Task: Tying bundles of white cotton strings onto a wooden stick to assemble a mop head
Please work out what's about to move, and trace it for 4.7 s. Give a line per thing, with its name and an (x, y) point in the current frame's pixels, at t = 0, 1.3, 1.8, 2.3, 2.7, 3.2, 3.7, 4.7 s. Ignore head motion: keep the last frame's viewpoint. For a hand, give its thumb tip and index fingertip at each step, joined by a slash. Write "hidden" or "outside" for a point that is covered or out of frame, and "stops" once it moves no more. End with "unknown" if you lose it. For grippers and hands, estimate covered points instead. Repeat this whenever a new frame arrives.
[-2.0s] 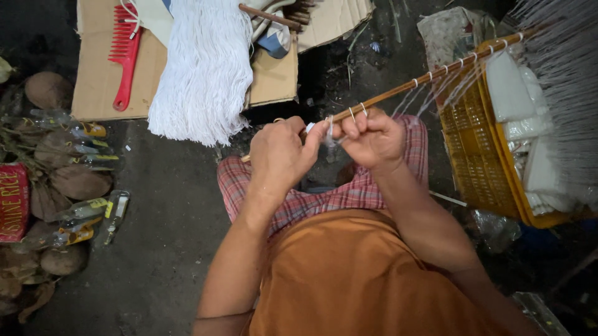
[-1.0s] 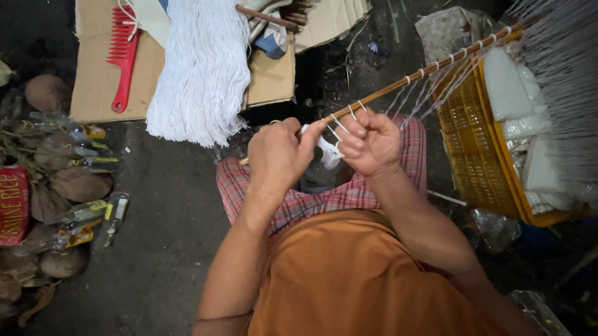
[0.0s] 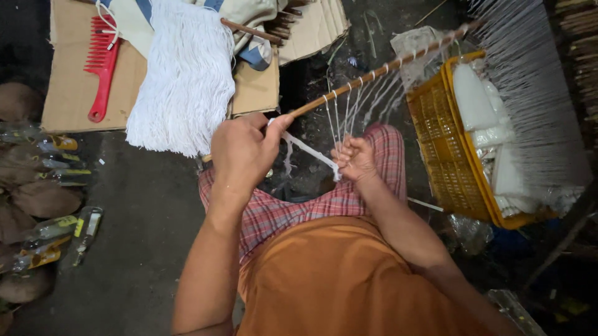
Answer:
wooden stick with spaced string loops: (350, 87) (345, 85) (354, 79) (352, 77) (357, 84) (367, 86) (360, 87) (360, 86)
small bundle of white strings: (304, 147) (286, 148) (279, 138) (286, 140) (293, 143) (292, 137) (295, 142) (291, 144)
left hand: (287, 119)/(268, 137) (279, 123)/(265, 138) (279, 120)/(266, 133) (283, 117)/(272, 122) (278, 120)/(269, 128) (279, 123)/(272, 144) (285, 128)/(271, 144) (281, 130)/(273, 145)
right hand: (352, 140)/(349, 145) (324, 122)/(324, 93) (367, 94)/(368, 87) (325, 179)/(326, 180) (312, 99)/(313, 112) (300, 131)/(297, 127) (311, 120)/(308, 127) (298, 133)/(300, 131)

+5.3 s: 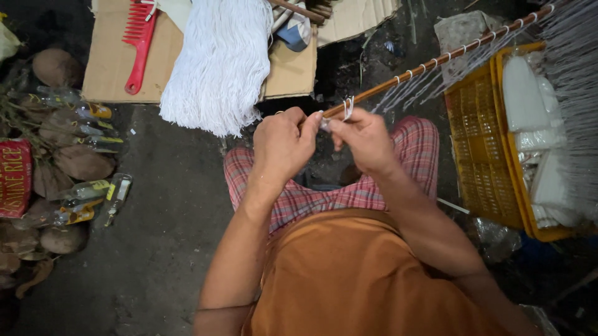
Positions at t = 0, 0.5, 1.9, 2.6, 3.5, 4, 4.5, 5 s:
wooden stick with spaced string loops: (408, 75) (402, 78) (416, 78) (422, 78) (434, 36) (419, 49) (361, 92) (412, 63)
small bundle of white strings: (324, 124) (331, 130) (328, 132) (343, 141) (324, 137) (326, 129) (329, 122) (331, 115)
left hand: (317, 116)/(306, 130) (321, 117)/(299, 131) (324, 116)/(300, 132) (327, 116)/(307, 128) (322, 89)/(300, 107) (330, 100)/(320, 85) (331, 109)/(339, 102) (326, 116)/(338, 97)
right hand: (331, 121)/(332, 117) (346, 117)/(347, 112) (365, 113)/(361, 110) (401, 107)/(395, 107) (373, 133)/(371, 139) (349, 111)/(345, 111) (364, 91)/(360, 101) (345, 111)/(349, 100)

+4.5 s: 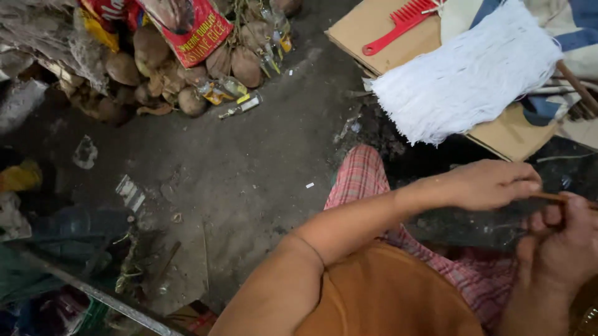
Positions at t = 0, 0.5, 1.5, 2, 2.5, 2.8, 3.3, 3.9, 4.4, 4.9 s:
wooden stick with spaced string loops: (575, 201) outside outside outside outside outside outside outside outside outside
small bundle of white strings: (523, 198) (528, 195) (502, 207) (507, 201) (519, 205) (519, 200) (512, 200) (514, 205) (521, 205) (525, 204)
left hand: (535, 190)/(539, 190) (526, 192)/(549, 187) (516, 190)/(533, 190) (516, 190)/(534, 192) (513, 187)/(531, 189) (511, 184)/(528, 185) (516, 183)/(534, 183) (520, 191)/(538, 193) stops
right hand: (572, 201)/(557, 206) (527, 201)/(539, 196) (529, 203)/(526, 200) (504, 206)/(511, 202) (549, 211)/(543, 210) (544, 212)/(539, 212) (459, 241)/(463, 244) (531, 209)/(521, 205) (549, 214)/(538, 212) (536, 212)/(538, 202)

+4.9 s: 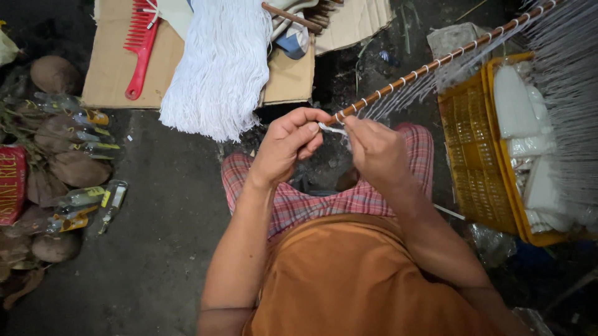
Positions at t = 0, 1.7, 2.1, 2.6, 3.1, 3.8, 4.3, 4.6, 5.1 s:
wooden stick with spaced string loops: (444, 61) (489, 51) outside hidden hidden outside outside hidden hidden
small bundle of white strings: (334, 131) (395, 134) (418, 135) (309, 176) (311, 177) (309, 183) (303, 192) (309, 183) (320, 165)
left hand: (317, 125)/(327, 117) (395, 135)/(398, 120) (401, 127)/(401, 127) (305, 168)/(302, 171) (302, 176)/(302, 178) (297, 177)/(296, 181) (290, 191)/(290, 195) (301, 178)/(299, 185) (315, 167)/(311, 174)
right hand: (347, 128)/(342, 121) (409, 110)/(409, 116) (547, 104)/(539, 121) unknown

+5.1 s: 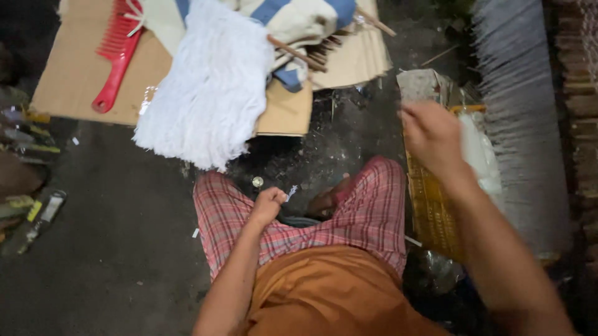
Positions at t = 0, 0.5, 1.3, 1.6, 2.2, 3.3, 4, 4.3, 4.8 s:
small bundle of white strings: (291, 193) (292, 185) (298, 162) (280, 166) (280, 168) (277, 161) (267, 159) (250, 154) (214, 162)
thin plain wooden stick: hidden (322, 55) (381, 223) (365, 214) (367, 222) (353, 209) (351, 208) (332, 203) (311, 207)
left hand: (285, 195)/(281, 201) (287, 193)/(287, 197) (288, 157)/(288, 163) (272, 160)/(274, 167) (271, 163)/(275, 166) (267, 156)/(270, 159) (264, 164)/(263, 158) (250, 163)/(237, 148) (225, 175)/(209, 151)
right hand: (403, 114)/(403, 107) (344, 69)/(342, 60) (474, 284)/(465, 275) (461, 273)/(452, 261) (460, 272)/(451, 262) (439, 264)/(429, 255) (435, 265)/(424, 260) (414, 258)/(401, 254) (393, 253)/(378, 250)

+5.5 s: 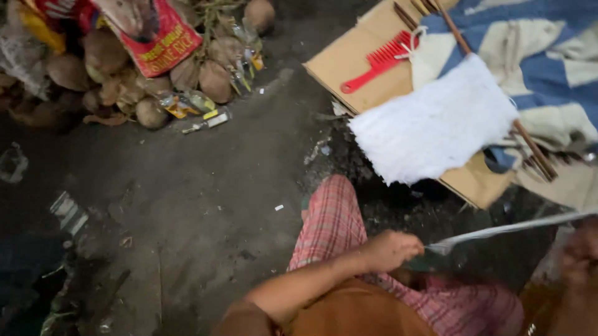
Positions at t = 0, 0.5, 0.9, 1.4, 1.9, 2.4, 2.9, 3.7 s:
small bundle of white strings: (505, 230) (553, 109) (541, 179) (522, 287) (528, 276) (521, 282) (520, 313) (471, 332)
thin plain wooden stick: (514, 127) (565, 32) (545, 103) (519, 200) (546, 214) (543, 206) (536, 199) (435, 250)
large white string bundle on a stick: (436, 123) (436, 123) (459, 190) (494, 295) (498, 273) (487, 275) (481, 299) (432, 314)
left hand: (416, 253)/(423, 256) (397, 260)/(399, 264) (405, 212)/(406, 200) (448, 210)/(447, 212) (461, 227)/(466, 208) (437, 191)/(419, 157) (395, 151)/(399, 154) (376, 132)/(383, 135)

